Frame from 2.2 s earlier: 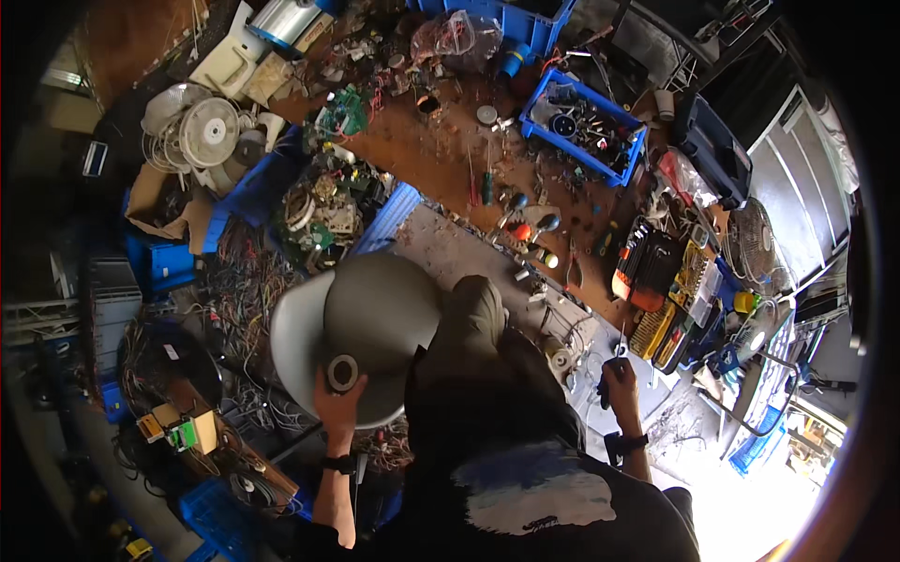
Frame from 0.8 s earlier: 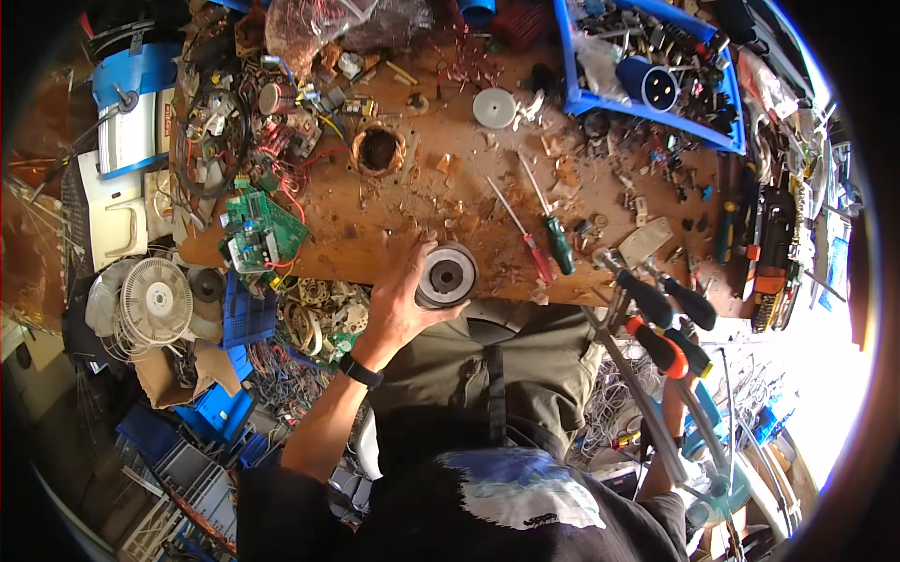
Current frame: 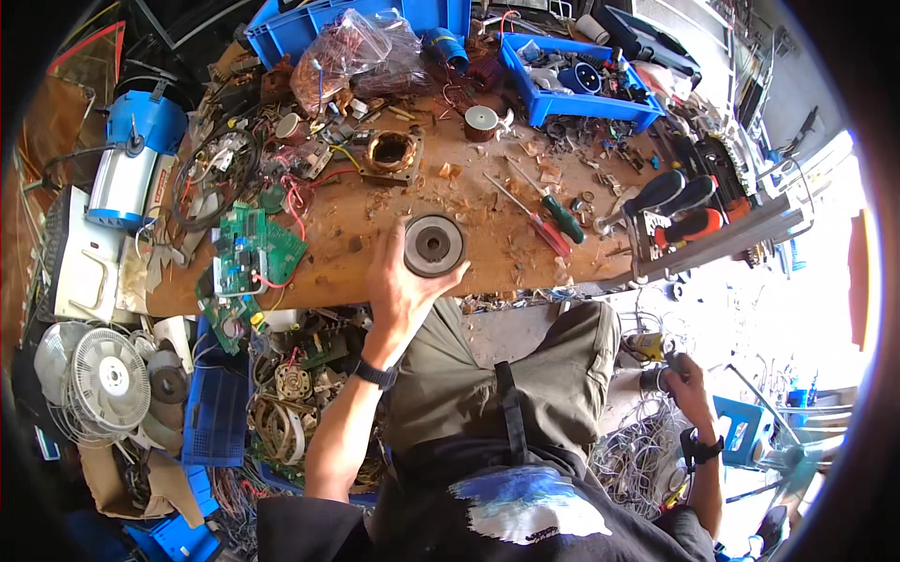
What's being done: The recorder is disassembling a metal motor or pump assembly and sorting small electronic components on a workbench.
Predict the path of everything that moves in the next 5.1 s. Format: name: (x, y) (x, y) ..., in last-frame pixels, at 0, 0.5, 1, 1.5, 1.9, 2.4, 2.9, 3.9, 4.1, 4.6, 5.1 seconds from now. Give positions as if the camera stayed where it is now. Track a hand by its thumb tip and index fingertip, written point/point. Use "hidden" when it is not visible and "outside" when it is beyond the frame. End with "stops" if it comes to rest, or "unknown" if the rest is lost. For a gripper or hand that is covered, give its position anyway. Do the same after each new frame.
round metal motor rotor: (433, 246) (436, 246) (455, 258) (457, 264) (464, 268) (464, 262) (464, 262) (466, 284) stops
large dark green-handled screwdriver: (672, 362) (590, 322) (552, 314) (544, 307) (540, 317) (582, 250) (572, 179) (581, 189) stops
left hand: (460, 267)/(410, 222) (459, 275)/(413, 215) (477, 296)/(436, 222) (468, 301)/(442, 225) (475, 307)/(446, 228) (463, 283)/(448, 226) (467, 295)/(448, 227) (465, 312)/(449, 246) (465, 310)/(450, 247) (460, 317)/(461, 268) (472, 307)/(446, 249)
right hand: (665, 370)/(668, 358) (590, 342)/(595, 306) (556, 329)/(552, 294) (556, 327)/(548, 288) (553, 338)/(542, 295) (584, 276)/(589, 234) (570, 211)/(571, 180) (470, 309)/(497, 260) (467, 310)/(495, 259) (495, 316)/(513, 267) (498, 332)/(508, 266)

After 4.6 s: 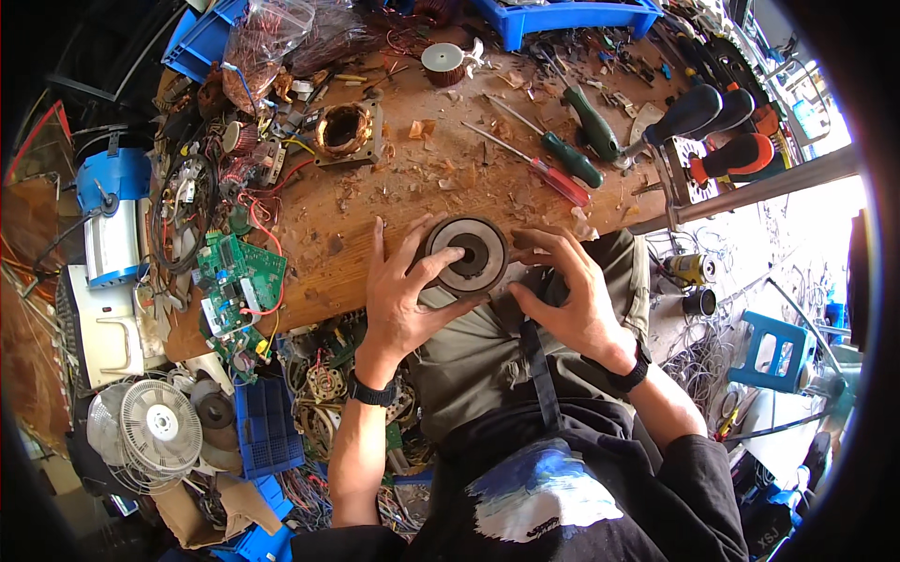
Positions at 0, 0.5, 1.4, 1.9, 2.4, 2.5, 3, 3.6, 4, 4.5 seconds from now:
round metal motor rotor: (465, 256) (464, 258) (466, 262) (469, 268) (500, 272) (508, 270) (490, 265) (477, 266) (476, 258) (466, 258)
left hand: (473, 294)/(460, 244) (480, 290)/(436, 226) (404, 262)/(451, 230) (409, 277)/(449, 242) (458, 296)/(455, 237) (511, 308)/(460, 229) (496, 296)/(471, 221) (496, 297)/(463, 239) (495, 290)/(461, 229) (485, 291)/(437, 234)
right hand: (511, 290)/(522, 229) (516, 313)/(516, 229) (536, 317)/(544, 274) (535, 315)/(538, 298) (535, 309)/(540, 293) (539, 301)/(539, 279) (531, 282)/(512, 236) (517, 277)/(492, 248) (522, 269)/(494, 254) (514, 278)/(489, 241)

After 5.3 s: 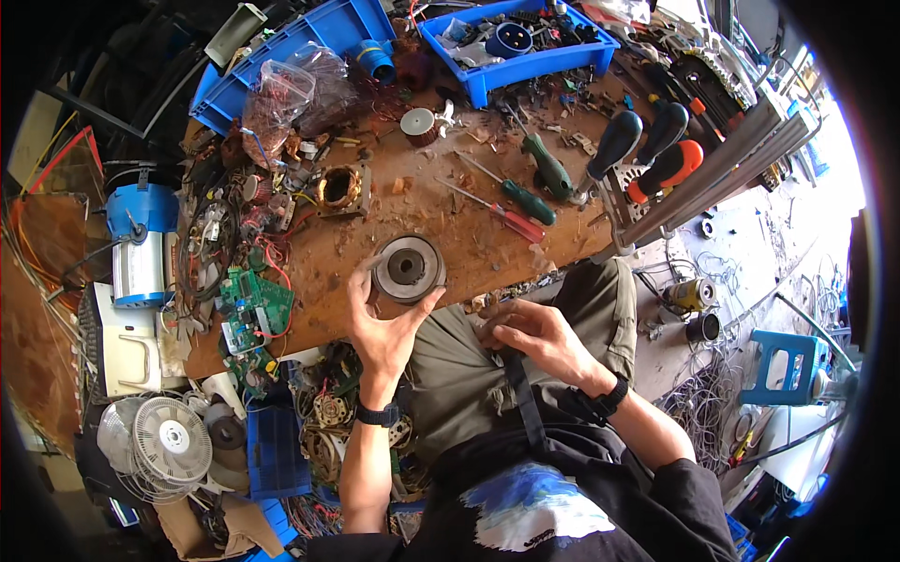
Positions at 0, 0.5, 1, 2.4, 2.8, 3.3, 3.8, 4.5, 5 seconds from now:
round metal motor rotor: (408, 268) (433, 264) (436, 265) (429, 270) (429, 274) (427, 274) (424, 277) stops
left hand: (436, 292)/(379, 257) (460, 284)/(398, 243) (453, 297)/(406, 235) (447, 298)/(407, 245) (448, 300)/(408, 249) (445, 300)/(407, 252) (442, 301)/(405, 254) stops
right hand: (498, 329)/(483, 311) (518, 314)/(507, 304) (531, 295)/(530, 278) (522, 298)/(523, 287) (521, 299)/(523, 290) (519, 302)/(516, 290) (515, 304)/(514, 291) (506, 307)/(508, 293) (511, 311)/(514, 297)

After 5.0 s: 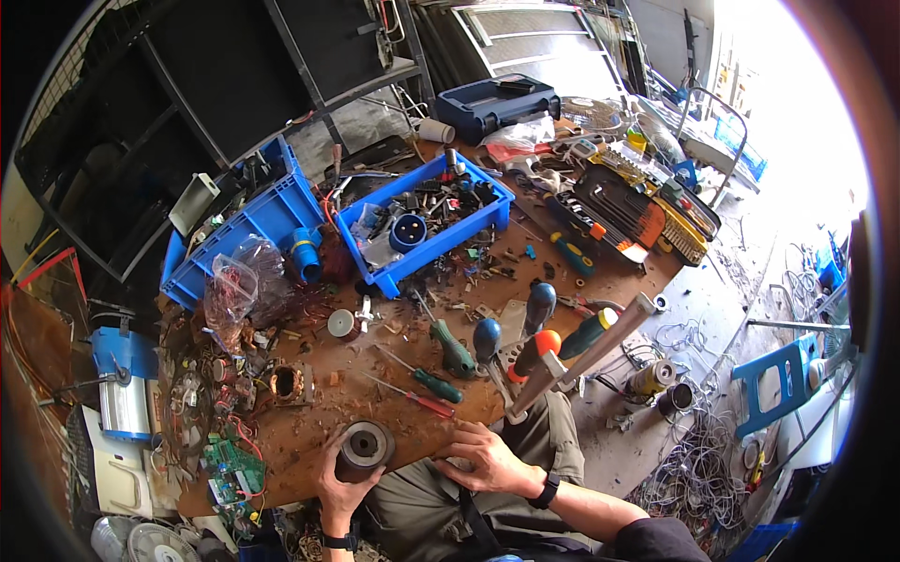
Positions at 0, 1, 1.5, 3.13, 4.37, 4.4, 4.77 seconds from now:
round metal motor rotor: (364, 448) (356, 446) (348, 443) (350, 427) (386, 424) (386, 424) hidden
left hand: (382, 465)/(347, 434) (375, 467)/(338, 433) (367, 463)/(332, 429) (362, 447)/(332, 413) (348, 472)/(339, 446) (341, 468)/(339, 447) (365, 412)/(377, 422)
right hand: (442, 468)/(444, 457) (441, 468)/(440, 456) (559, 446)/(560, 441) (607, 319)/(622, 296) (713, 270)/(713, 258) (713, 263)/(713, 251) (692, 238)/(692, 231)

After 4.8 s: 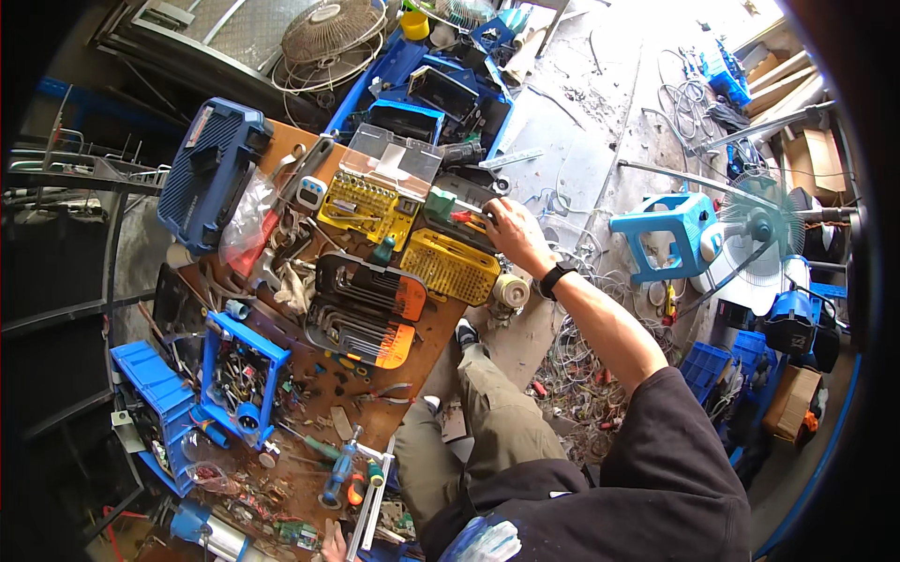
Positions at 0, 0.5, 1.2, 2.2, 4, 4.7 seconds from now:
green magnetizer block with red piece: (440, 205) (484, 161) (555, 264) (501, 277) (451, 195) (459, 212)
long metal socket wrench: (468, 209) (488, 164) (553, 263) (504, 278) (473, 198) (470, 219)
right hand: (490, 221)/(491, 206) (528, 198)/(523, 201) (572, 295)/(576, 301) (532, 298)/(539, 291) (488, 217)/(496, 209) (484, 248)/(497, 250)

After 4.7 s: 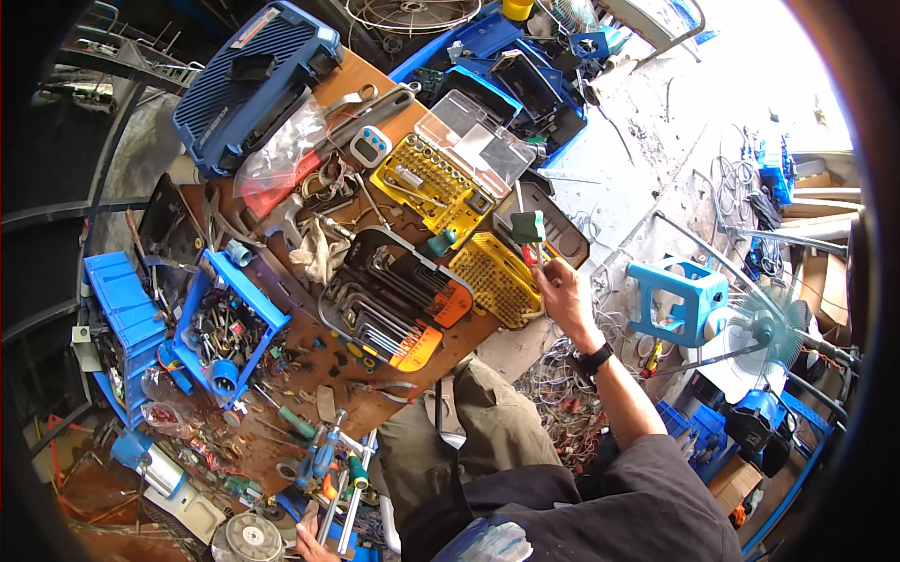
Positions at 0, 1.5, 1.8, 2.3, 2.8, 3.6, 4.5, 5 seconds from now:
long metal socket wrench: (540, 243) (501, 307) (501, 307) (501, 307) (501, 307) (501, 307) (501, 307) hidden
thin metal socket extension bar: (412, 191) (413, 194) (413, 194) (410, 211) (449, 207) hidden hidden hidden
left hand: (305, 528)/(305, 522) (325, 534)/(302, 522) (327, 533)/(304, 523) (328, 533)/(305, 522) (326, 532)/(305, 520) (322, 533)/(305, 520) (325, 533)/(309, 521) (320, 527)/(327, 516)
right hand: (532, 270)/(542, 275) (465, 216)/(465, 203) (448, 210)/(457, 201) (437, 225)/(451, 219) (462, 219)/(473, 215) (501, 205)/(497, 187) (494, 197)/(487, 183) (443, 261)/(450, 238)

